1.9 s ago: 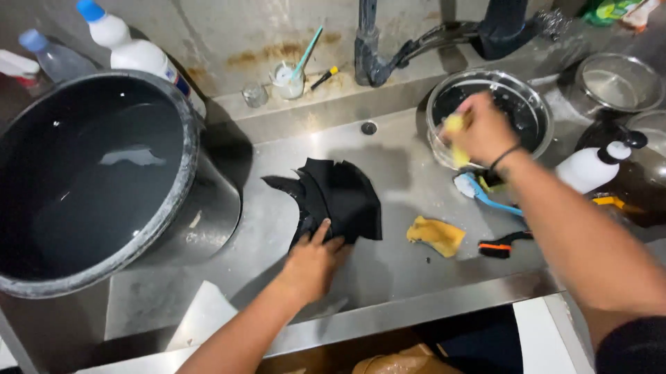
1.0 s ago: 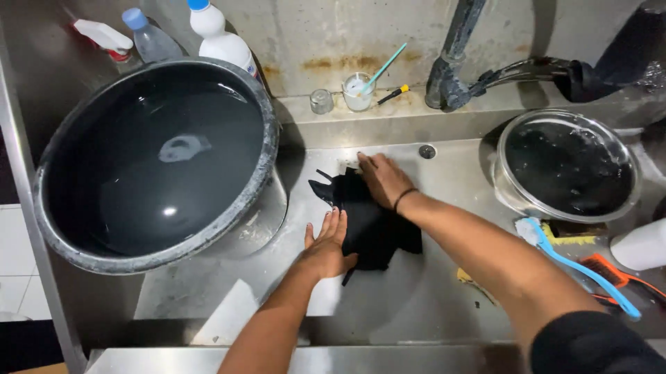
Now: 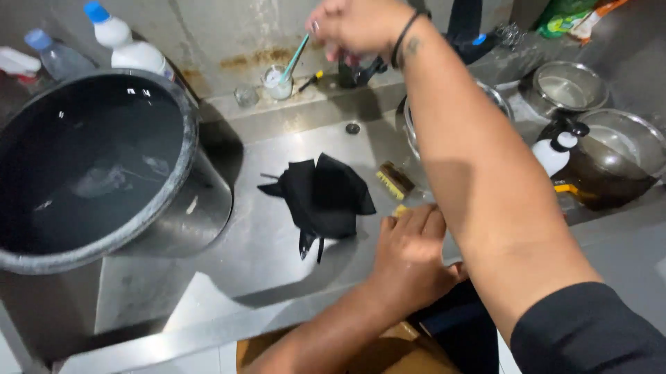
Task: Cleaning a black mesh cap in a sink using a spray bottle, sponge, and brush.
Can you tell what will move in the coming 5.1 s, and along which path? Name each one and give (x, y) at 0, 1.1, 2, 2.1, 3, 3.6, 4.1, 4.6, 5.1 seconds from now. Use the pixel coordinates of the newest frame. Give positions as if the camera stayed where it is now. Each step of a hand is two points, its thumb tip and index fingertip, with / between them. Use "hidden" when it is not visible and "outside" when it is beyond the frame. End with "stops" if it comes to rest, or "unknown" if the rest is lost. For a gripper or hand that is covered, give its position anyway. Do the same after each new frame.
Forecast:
black mesh cap fabric: (323, 197) (325, 195) (322, 193) (321, 193) (346, 201) (348, 205) (340, 201) (339, 201) (338, 207)
white spray bottle with black nozzle: (552, 155) (552, 155) (552, 155) (552, 155) (552, 155) (539, 160) (438, 201) (419, 199) (398, 212)
left hand: (460, 257)/(443, 224) (303, 186)/(301, 179) (315, 208)/(306, 186) (315, 209)/(305, 187) (325, 217)/(322, 197) (322, 203)/(315, 189) (304, 192)/(310, 181) (314, 198)/(316, 188) (321, 205)/(322, 189)
right hand: (318, 30)/(311, 36) (401, 228)/(405, 228) (374, 124)/(366, 118) (377, 121)/(369, 115) (411, 120)/(404, 111) (555, 147)/(584, 116) (417, 169)/(406, 135) (383, 172)/(369, 149) (370, 174)/(362, 149)

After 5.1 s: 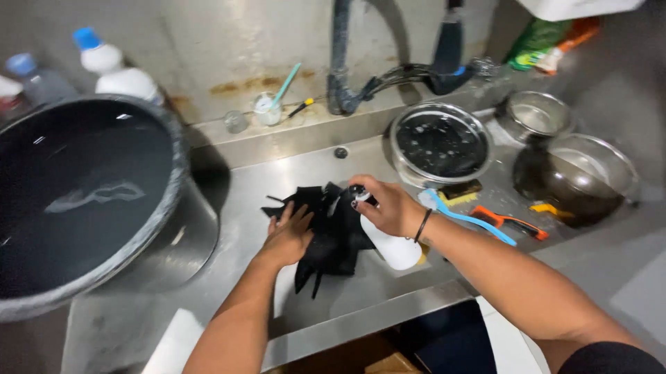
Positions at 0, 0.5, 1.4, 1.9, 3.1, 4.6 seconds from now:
wooden scrub brush with yellow bristles: (383, 202) (383, 202) (395, 144) (347, 194) hidden hidden
white spray bottle with black nozzle: (389, 237) (538, 174) (502, 178) stops
left hand: (310, 232)/(311, 216) (301, 229)/(296, 209) (299, 239)/(293, 213) (314, 254)/(290, 214) (324, 253)/(290, 231) (332, 249)/(303, 225)
right hand: (361, 200)/(352, 176) (558, 158)/(586, 135) (405, 157)/(397, 142) (358, 198)/(352, 184) (314, 170)/(313, 164) (328, 188)/(326, 189)

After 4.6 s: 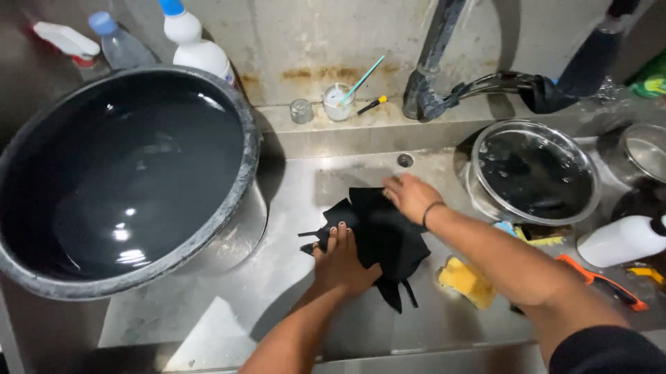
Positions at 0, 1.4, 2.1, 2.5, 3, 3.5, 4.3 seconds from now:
black mesh cap fabric: (380, 237) (363, 226) (377, 233) (354, 215) (348, 227) (350, 243) (368, 253)
wooden scrub brush with yellow bristles: hidden hidden hidden (513, 170) hidden hidden (382, 225)
left hand: (378, 268)/(347, 233) (378, 274)/(353, 230) (374, 276)/(354, 228) (355, 250)/(362, 231) (355, 276)/(357, 269) (328, 282)/(345, 284) (350, 283)/(339, 221)
right hand: (381, 198)/(377, 197) (383, 215)/(383, 216) (396, 195)/(385, 187) (505, 176)/(508, 154) (361, 222)/(360, 218) (356, 227)/(361, 230) (391, 216)/(382, 202)

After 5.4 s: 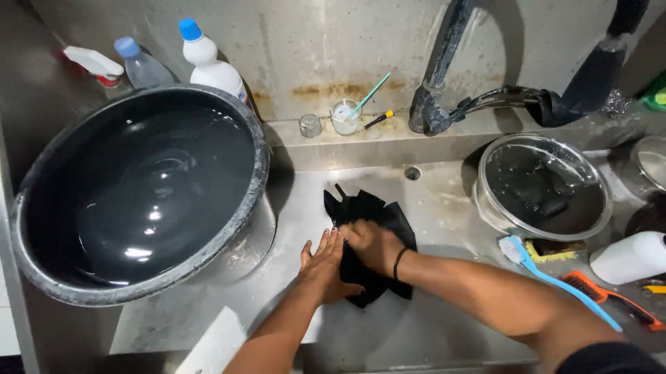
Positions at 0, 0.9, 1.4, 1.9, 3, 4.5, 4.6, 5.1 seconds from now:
black mesh cap fabric: (373, 244) (385, 248) (382, 257) (379, 257) (379, 257) (382, 272) stops
wooden scrub brush with yellow bristles: hidden hidden (388, 215) hidden hidden (518, 279) stops
yellow sponge: (481, 298) (481, 298) (481, 298) (481, 298) (481, 298) (518, 228) (536, 186) (471, 181)
left hand: (363, 290)/(338, 233) (347, 290)/(339, 244) (343, 288)/(337, 243) (345, 289)/(337, 242) (359, 285)/(355, 242) (359, 279)/(360, 253) (361, 276)/(362, 247) (354, 264)/(354, 234)
right hand: (362, 190)/(364, 195) (370, 259)/(353, 249) (383, 221)/(378, 215) (390, 199)/(390, 201) (380, 251)/(376, 243) (504, 214)/(496, 204) (523, 184)/(519, 170) (473, 199)/(468, 168)

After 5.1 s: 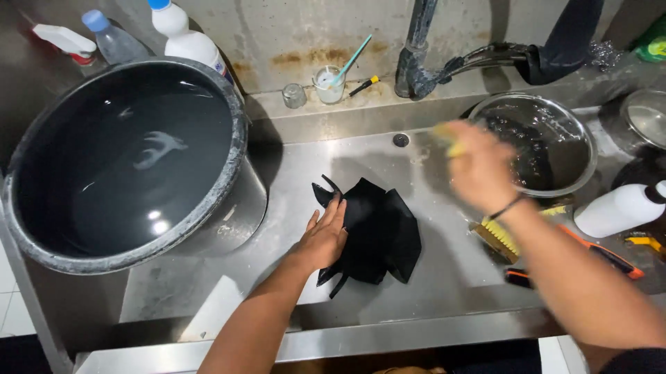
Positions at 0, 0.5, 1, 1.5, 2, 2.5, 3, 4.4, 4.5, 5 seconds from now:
black mesh cap fabric: (373, 233) (370, 238) (372, 238) (371, 245) (385, 243) (401, 225) (426, 176) (396, 147) (402, 145) (401, 180)
yellow sponge: (450, 138) (405, 262) (420, 269) (467, 260) (560, 182) (577, 219) (593, 252) stops
left hand: (344, 229)/(344, 201) (339, 231)/(344, 202) (335, 230)/(342, 201) (342, 226)/(343, 197) (363, 240)/(331, 235) (384, 207)/(393, 214) (413, 169)/(415, 170) (381, 96)/(385, 94) (393, 95)/(396, 106) (385, 137)/(391, 150)
right hand: (459, 160)/(455, 130) (413, 264)/(399, 260) (435, 276)/(419, 272) (462, 256)/(454, 260) (521, 187)/(516, 176) (523, 221)/(544, 234) (449, 152)/(443, 148) (414, 134)/(422, 136) (424, 131)/(425, 137) (417, 149)/(416, 159)

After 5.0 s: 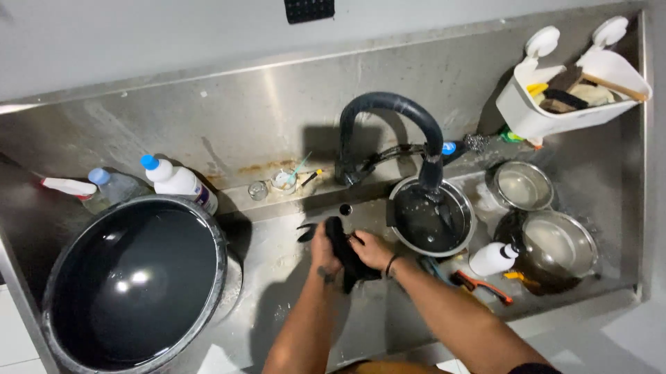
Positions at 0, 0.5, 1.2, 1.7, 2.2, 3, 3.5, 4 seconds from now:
black mesh cap fabric: (346, 252) (343, 259) (343, 265) (335, 283) (318, 289) (312, 294) (312, 294) (316, 310)
steel bowl: (431, 216) (431, 216) (431, 216) (431, 216) (431, 216) (428, 223) (425, 225) (405, 228)
black fabric strap: hidden hidden hidden (416, 227) (352, 301) (358, 298) stops
left hand: (331, 218)/(337, 227) (322, 233)/(319, 229) (318, 248)/(320, 247) (301, 265)/(307, 263) (319, 277)/(310, 279) (319, 288)/(313, 266) (316, 276)/(307, 265) (315, 280)/(303, 266)
right hand: (354, 232)/(354, 238) (378, 221)/(374, 200) (418, 220)/(410, 201) (422, 220)/(414, 204) (351, 301)/(346, 274) (419, 242)/(424, 246) (438, 220)/(446, 221) (415, 236)/(419, 236)

